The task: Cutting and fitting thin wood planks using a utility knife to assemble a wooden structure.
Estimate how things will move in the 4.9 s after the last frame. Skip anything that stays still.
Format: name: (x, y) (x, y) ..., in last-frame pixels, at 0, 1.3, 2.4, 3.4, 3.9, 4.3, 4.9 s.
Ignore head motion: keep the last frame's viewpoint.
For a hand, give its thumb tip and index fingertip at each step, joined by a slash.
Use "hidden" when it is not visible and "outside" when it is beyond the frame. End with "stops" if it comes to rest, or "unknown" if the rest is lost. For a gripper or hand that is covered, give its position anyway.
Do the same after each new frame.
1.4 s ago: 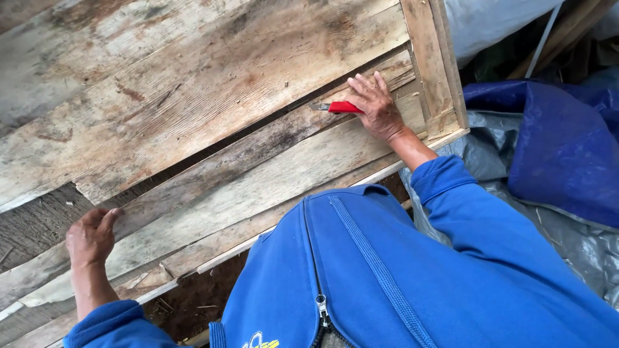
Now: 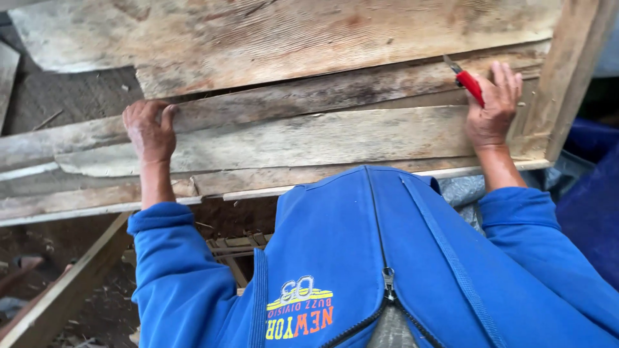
red utility knife: (468, 83) (466, 77) (476, 125) (535, 115) (543, 105) (532, 110) (529, 107)
narrow dark-stained plank: (290, 102) (275, 96) (285, 83) stops
pale whitish plank: (290, 141) (290, 141) (286, 134) (297, 121) stops
left hand: (174, 107)/(170, 109) (253, 120)/(234, 84) (261, 148)/(233, 122) (292, 160)/(260, 117) (299, 159)/(266, 118) (298, 160)/(266, 117) (254, 138)/(210, 125)
right hand: (466, 86)/(473, 75) (466, 85)/(473, 79) (474, 132)/(482, 136) (509, 129)/(522, 130) (517, 120)/(532, 121) (515, 122)/(530, 126) (510, 121)/(528, 123)

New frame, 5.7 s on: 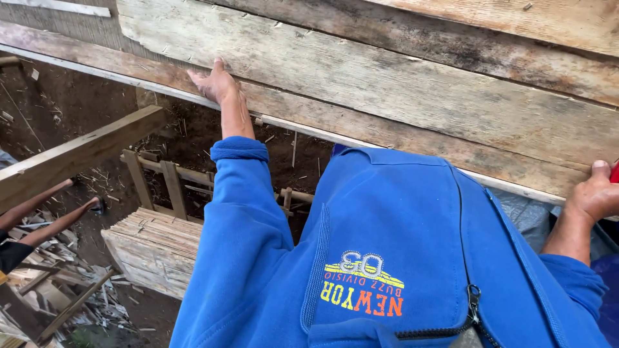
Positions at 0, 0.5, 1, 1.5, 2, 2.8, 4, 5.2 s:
red utility knife: (614, 173) outside outside (616, 170) (613, 169) (614, 166) (588, 131) (521, 71)
pale whitish plank: (363, 77) (357, 81) (358, 80) (385, 87) (375, 84) (374, 87) (349, 76) (356, 78)
left hand: (220, 61)/(187, 72) (282, 39)/(276, 24) (314, 52)/(300, 32) (308, 48)/(292, 29) (312, 51)/(296, 31) (420, 128)/(435, 101) (399, 55)/(387, 23) (397, 51)/(381, 13)
right hand: (602, 158)/(610, 163) (599, 168)/outside (597, 168)/(618, 175) (587, 174)/(606, 178) (589, 167)/(602, 178) (592, 165)/(602, 177) (582, 125)/(594, 128) (526, 83)/(530, 65)

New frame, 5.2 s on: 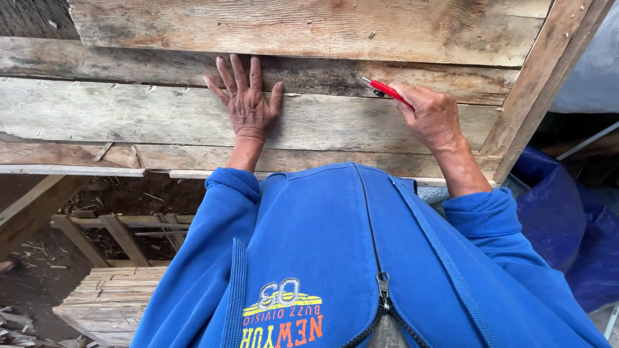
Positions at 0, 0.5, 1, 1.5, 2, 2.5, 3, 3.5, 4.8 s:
red utility knife: (386, 90) (400, 78) (377, 45) (390, 67) (359, 109) (360, 108) (355, 99) (371, 88) hidden
pale whitish plank: (251, 118) (253, 119) (253, 119) (253, 119) (275, 123) (269, 121) (264, 123) stops
wide tan plank: (280, 25) (280, 25) (280, 25) (280, 25) (280, 25) (280, 25) (280, 25) (280, 25) (277, 9)
left hand: (284, 83)/(255, 55) (283, 82)/(252, 52) (284, 82)/(253, 54) (292, 85)/(254, 54) (290, 95)/(269, 84) (285, 100)/(271, 97) (279, 85)/(260, 63) (280, 78)/(260, 57) (280, 24)/outside
right hand: (393, 100)/(391, 84) (400, 79)/(404, 73) (368, 56)/(391, 49) (388, 70)/(399, 71) (376, 105)/(374, 105) (379, 107)/(373, 106) (372, 97)/(364, 87) (379, 94)/(375, 75) unknown

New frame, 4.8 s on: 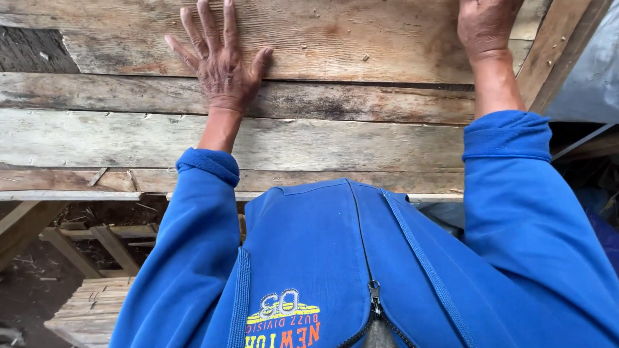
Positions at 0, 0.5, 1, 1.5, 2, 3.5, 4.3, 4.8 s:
wide tan plank: (271, 34) (276, 45) (298, 26) (282, 17) (272, 21) (265, 46) stops
left hand: (274, 48)/(227, 1) (281, 54)/(234, 8) (281, 54)/(233, 3) outside (282, 31)/outside outside outside outside

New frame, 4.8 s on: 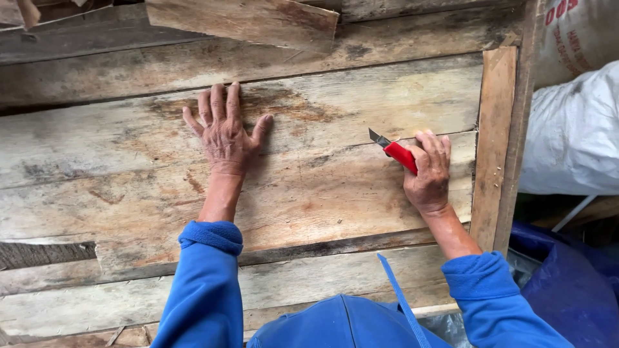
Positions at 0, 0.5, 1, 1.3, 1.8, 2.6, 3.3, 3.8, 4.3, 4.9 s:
red utility knife: (398, 154) (419, 134) (437, 107) (439, 104) (441, 106) (474, 115) (482, 159) (492, 131) (470, 53) (493, 60)
pale plank with rust-brown stain: (251, 118) (270, 113) (245, 119) (237, 124) (242, 126) (260, 120) (275, 118) (265, 116) (276, 114) (272, 115)
left hand: (269, 118)/(234, 83) (277, 144)/(242, 91) (274, 163)/(242, 97) (274, 162)/(241, 101) (275, 165)/(244, 102) (271, 169)/(263, 171) (269, 159)/(260, 160) (282, 103)/(261, 68) (289, 98)/(285, 77) (292, 97)/(275, 83)
right hand: (401, 153)/(407, 149) (419, 137)/(428, 135) (436, 119)/(446, 112) (438, 117)/(449, 111) (440, 114)/(448, 112) (466, 123)/(476, 115) (470, 164)/(476, 165) (484, 134)/(489, 133) (471, 60)/(477, 58) (487, 74)/(495, 74)

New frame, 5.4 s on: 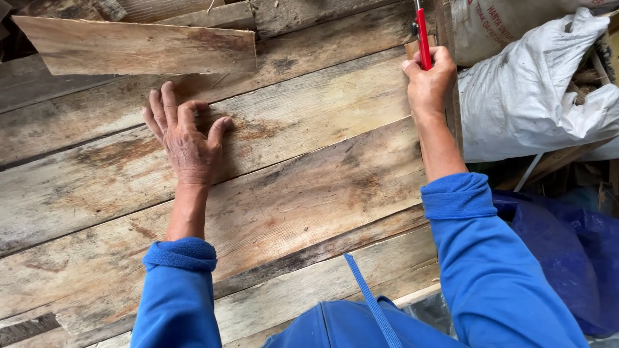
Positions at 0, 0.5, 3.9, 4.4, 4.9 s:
pale plank with rust-brown stain: (215, 142) (193, 153) (248, 133) (252, 139) (244, 142)
left hand: (229, 118)/(204, 110) (209, 131)/(187, 120) (232, 182)/(226, 186) (235, 174)/(226, 181) (236, 179)/(229, 185)

